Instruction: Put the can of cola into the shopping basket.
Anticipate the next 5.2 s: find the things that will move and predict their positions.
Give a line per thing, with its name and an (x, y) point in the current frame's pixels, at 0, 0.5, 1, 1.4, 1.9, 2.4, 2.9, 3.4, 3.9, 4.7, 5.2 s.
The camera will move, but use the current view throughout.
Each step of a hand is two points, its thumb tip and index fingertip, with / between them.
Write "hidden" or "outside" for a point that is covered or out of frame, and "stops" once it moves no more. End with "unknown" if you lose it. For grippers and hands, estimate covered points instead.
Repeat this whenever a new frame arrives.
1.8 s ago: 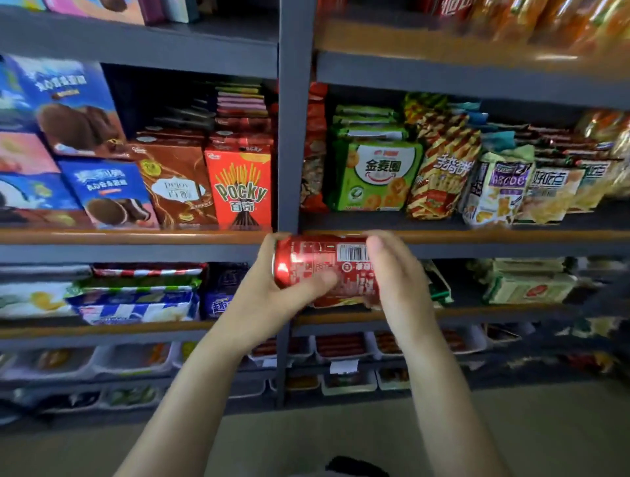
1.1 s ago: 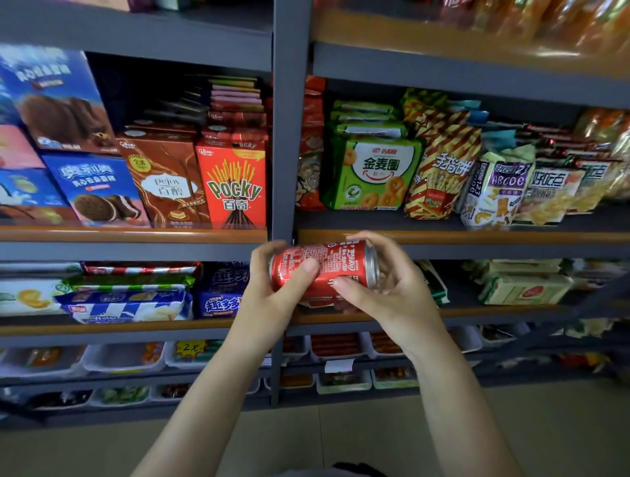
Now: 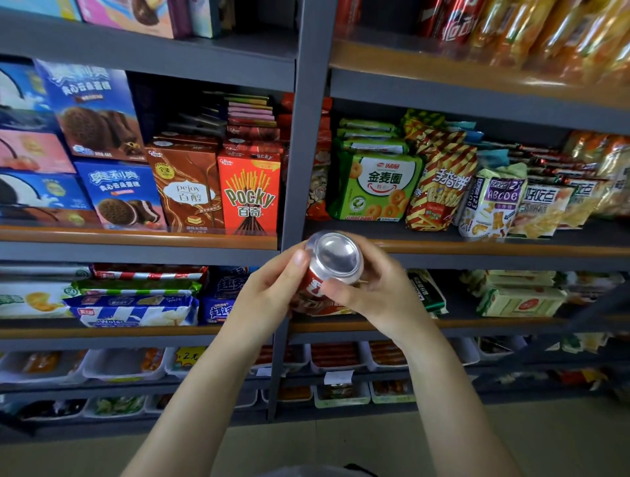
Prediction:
red cola can: (329, 264) (347, 249) (329, 248) (335, 257) (331, 245) (429, 190) (601, 55) (545, 13) (488, 24) (494, 10) (494, 10)
red cola can: (348, 12) (348, 12) (348, 12) (348, 12) (348, 12) (348, 12) (348, 12) (348, 12) (348, 12) (348, 12) outside
left hand: (303, 254)/(329, 247) (340, 281)/(317, 225) (341, 267)/(310, 210) (337, 258)/(335, 224) (316, 237)/(304, 219) (454, 200)/(411, 159) (608, 27)/(546, 37) (492, 65)/(442, 64) (492, 58)/(442, 63) (405, 34)/(373, 61) (405, 36)/(372, 59)
right hand: (322, 286)/(323, 240) (387, 220)/(362, 218) (354, 238)/(338, 219) (348, 245)/(343, 229) (356, 265)/(364, 214) (487, 193)/(483, 158) outside outside outside outside outside

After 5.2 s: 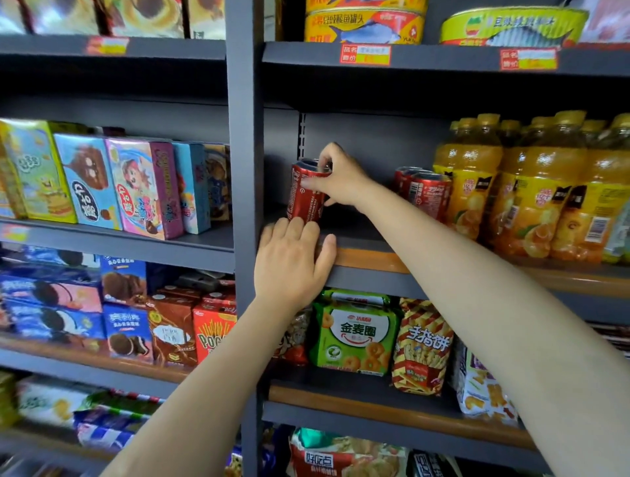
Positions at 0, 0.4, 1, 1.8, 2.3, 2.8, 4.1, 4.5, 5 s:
red cola can: (308, 192) (340, 182) (387, 309) (497, 411) (515, 429) (506, 413) (526, 420) (514, 411) (523, 424)
left hand: (324, 233)/(307, 244) (328, 231)/(309, 229) (393, 308)/(366, 282) (521, 443)/(471, 368) (550, 430)/(499, 390) (542, 431)/(507, 390) (576, 454)/(504, 394) (522, 397)/(489, 399) (553, 426)/(507, 380)
right hand: (304, 179)/(320, 168) (354, 169)/(375, 164) (423, 299)/(433, 275) (569, 416)/(500, 397) outside/(573, 408) (596, 441)/(523, 400) (616, 424)/(536, 412) (583, 440)/(544, 394) (590, 454)/(558, 401)

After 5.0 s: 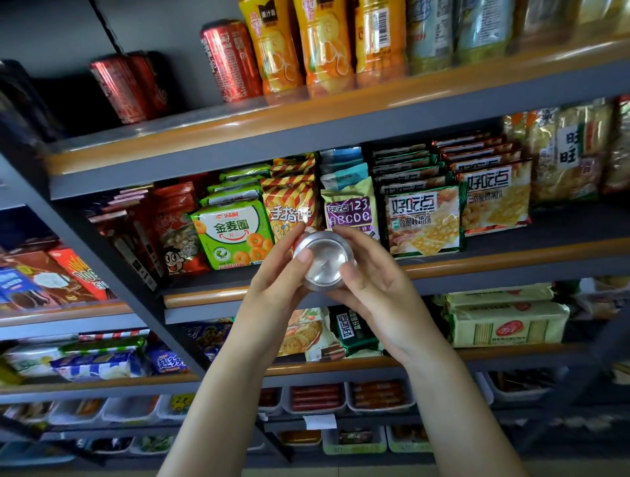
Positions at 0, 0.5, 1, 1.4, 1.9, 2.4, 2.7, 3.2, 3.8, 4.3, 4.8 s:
red cola can: (324, 260) (317, 264) (295, 279) (309, 278) (285, 268) outside hidden outside (71, 55) (21, 47) (21, 47)
left hand: (314, 251)/(308, 226) (335, 295)/(311, 240) (304, 256)/(292, 255) (319, 275)/(296, 241) (304, 280)/(291, 247) (185, 210)/(173, 175) (65, 97)/(74, 74) (99, 110)/(121, 134) (106, 112)/(119, 143) (105, 111)/(115, 142) (99, 107)/(115, 144)
right hand: (341, 265)/(333, 230) (345, 261)/(329, 233) (317, 298)/(314, 250) (338, 266)/(333, 236) (315, 281)/(342, 239) (222, 197)/(265, 167) (103, 51)/outside (135, 72)/(138, 31) (194, 61)/(180, 30) (133, 82)/(163, 78) (101, 80)/(105, 64)

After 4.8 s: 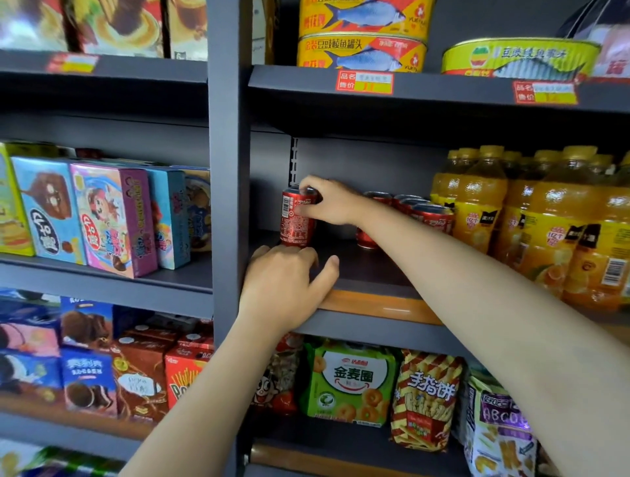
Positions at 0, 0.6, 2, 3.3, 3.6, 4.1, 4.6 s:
red cola can: (297, 216) (320, 221) outside outside outside outside (272, 470)
left hand: (332, 253)/(309, 277) (327, 254)/(301, 202) outside outside/(261, 453) (247, 472)/(253, 457) outside/(249, 440) outside/(251, 448)
right hand: (295, 208)/(300, 195) (323, 208)/(340, 199) outside outside/(297, 468) (289, 473)/(291, 446) outside/(291, 461) (280, 474)/(304, 454)

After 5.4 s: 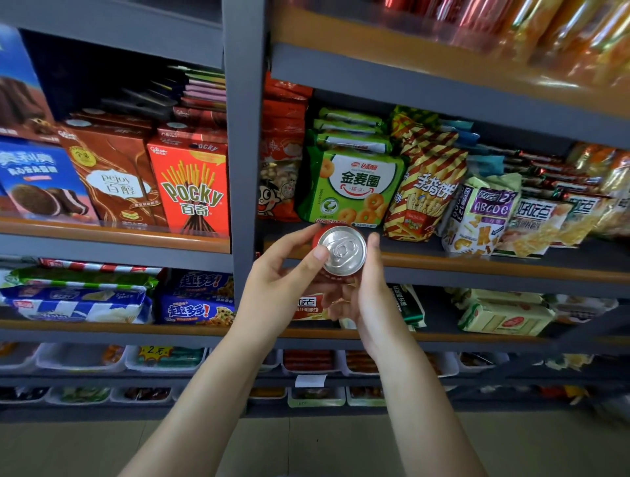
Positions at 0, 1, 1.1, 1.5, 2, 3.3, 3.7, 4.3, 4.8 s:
red cola can: (339, 252) (328, 263) (338, 266) (387, 208) outside outside outside stops
left hand: (323, 249)/(324, 227) (320, 224)/(351, 217) (335, 230)/(362, 212) (379, 204)/(380, 164) outside outside/(345, 31) outside/(354, 23) outside/(358, 28) outside
right hand: (367, 233)/(318, 250) (330, 269)/(332, 224) (338, 263)/(340, 223) (408, 228)/(411, 181) outside outside outside outside outside

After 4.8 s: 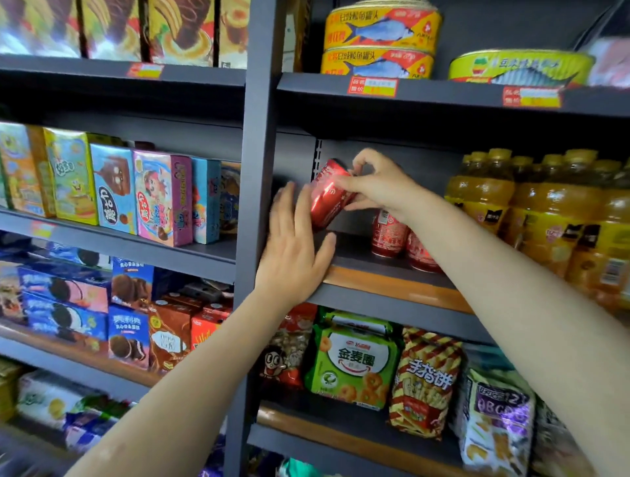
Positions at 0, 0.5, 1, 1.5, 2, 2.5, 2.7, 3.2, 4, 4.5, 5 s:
red cola can: (330, 194) (338, 243) (302, 402) (308, 431) (298, 431) (315, 453) (318, 441) (319, 390) (309, 415) (323, 385) (349, 354)
left hand: (329, 231)/(305, 192) (315, 248)/(293, 232) (275, 390)/(273, 366) (288, 430)/(287, 387) (279, 413)/(277, 394) (282, 433)/(300, 412) (286, 417)/(294, 384) (288, 403)/(300, 388) (292, 416)/(291, 376) (284, 392)/(296, 368) (304, 374)/(315, 334)
right hand: (333, 179)/(351, 174) (359, 234)/(364, 239) (308, 380)/(305, 380) (325, 403)/(316, 409) (316, 410)/(310, 407) (318, 416)/(327, 400) (313, 408)/(329, 402) (304, 408)/(311, 378) (297, 426)/(312, 403) (313, 405)/(317, 381) (345, 384)/(356, 349)

